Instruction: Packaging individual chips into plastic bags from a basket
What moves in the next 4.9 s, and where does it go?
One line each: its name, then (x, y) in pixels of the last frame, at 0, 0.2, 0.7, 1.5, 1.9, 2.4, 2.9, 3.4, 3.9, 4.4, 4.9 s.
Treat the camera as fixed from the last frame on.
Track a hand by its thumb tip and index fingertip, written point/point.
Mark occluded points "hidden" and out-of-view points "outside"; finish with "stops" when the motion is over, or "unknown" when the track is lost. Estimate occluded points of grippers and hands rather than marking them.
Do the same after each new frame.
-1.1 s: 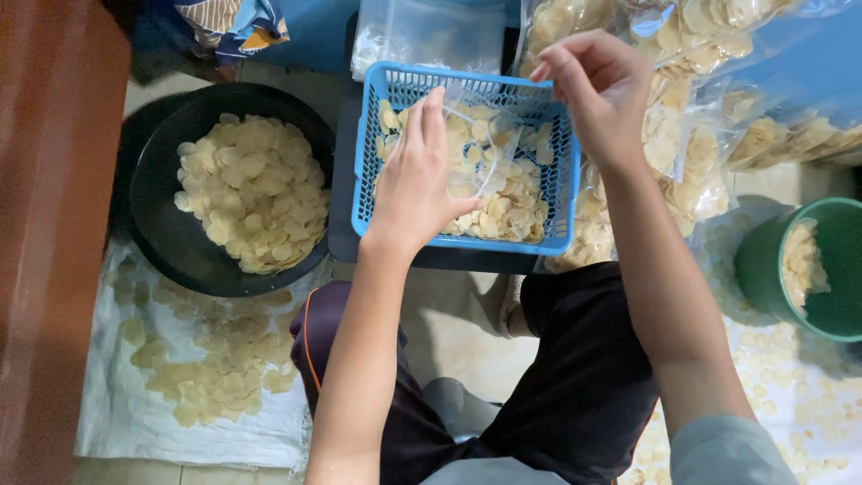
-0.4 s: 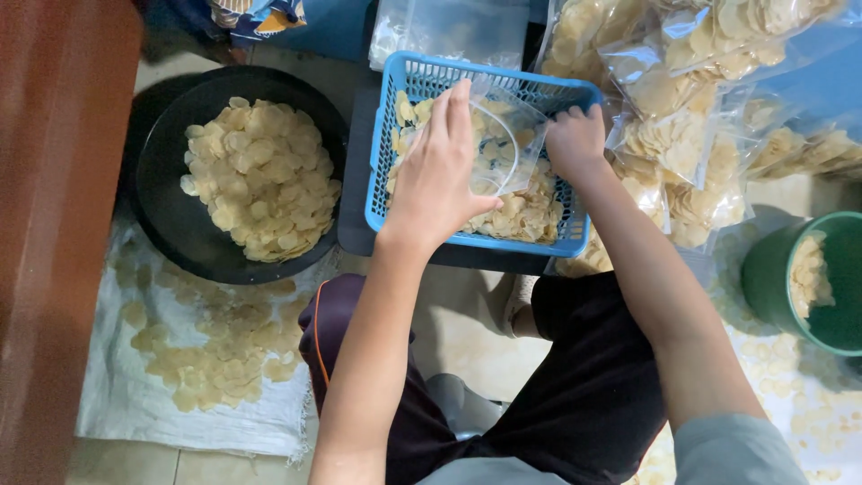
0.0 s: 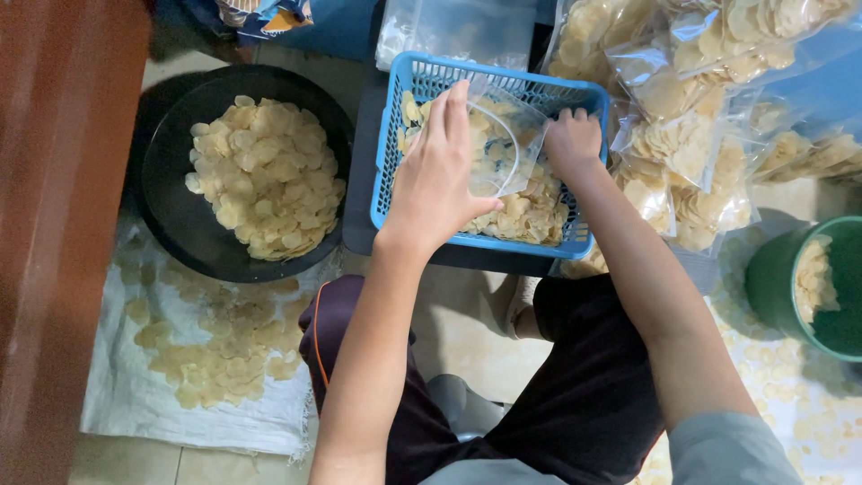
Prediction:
small bunch of pale yellow chips: hidden hidden hidden (569, 134) (574, 113) (579, 87) (584, 59) hidden hidden hidden hidden
right hand: (557, 133)/(559, 133) (568, 119)/(568, 120) (549, 142)/(547, 141) (554, 88)/(549, 76) (525, 121)/(535, 121) (523, 130)/(525, 133) (600, 41)/(620, 34) (536, 147)/(552, 131) (535, 156)/(531, 155) (533, 192)/(540, 194) (525, 176)/(526, 168)

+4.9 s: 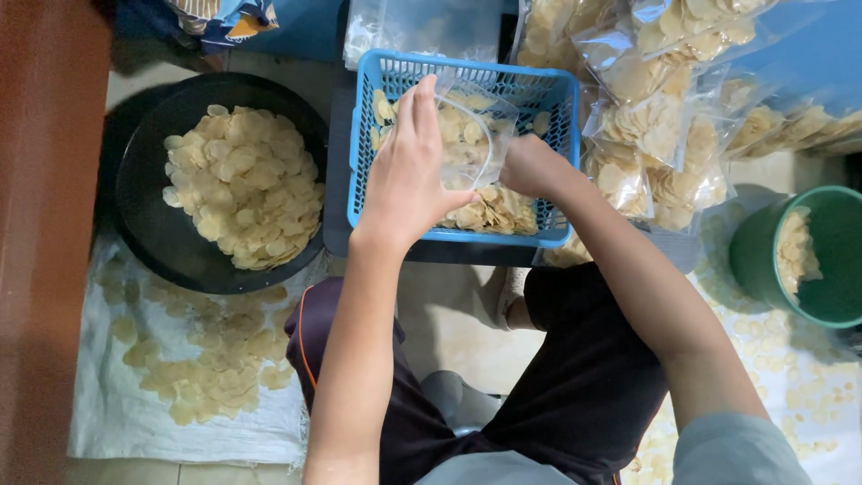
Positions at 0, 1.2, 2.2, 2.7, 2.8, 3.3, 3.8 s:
right hand: (504, 167)/(505, 159) (528, 155)/(521, 156) (508, 159)/(512, 158) (494, 148)/(492, 138) (494, 156)/(489, 139) (501, 141)/(495, 131) (485, 173)/(497, 163)

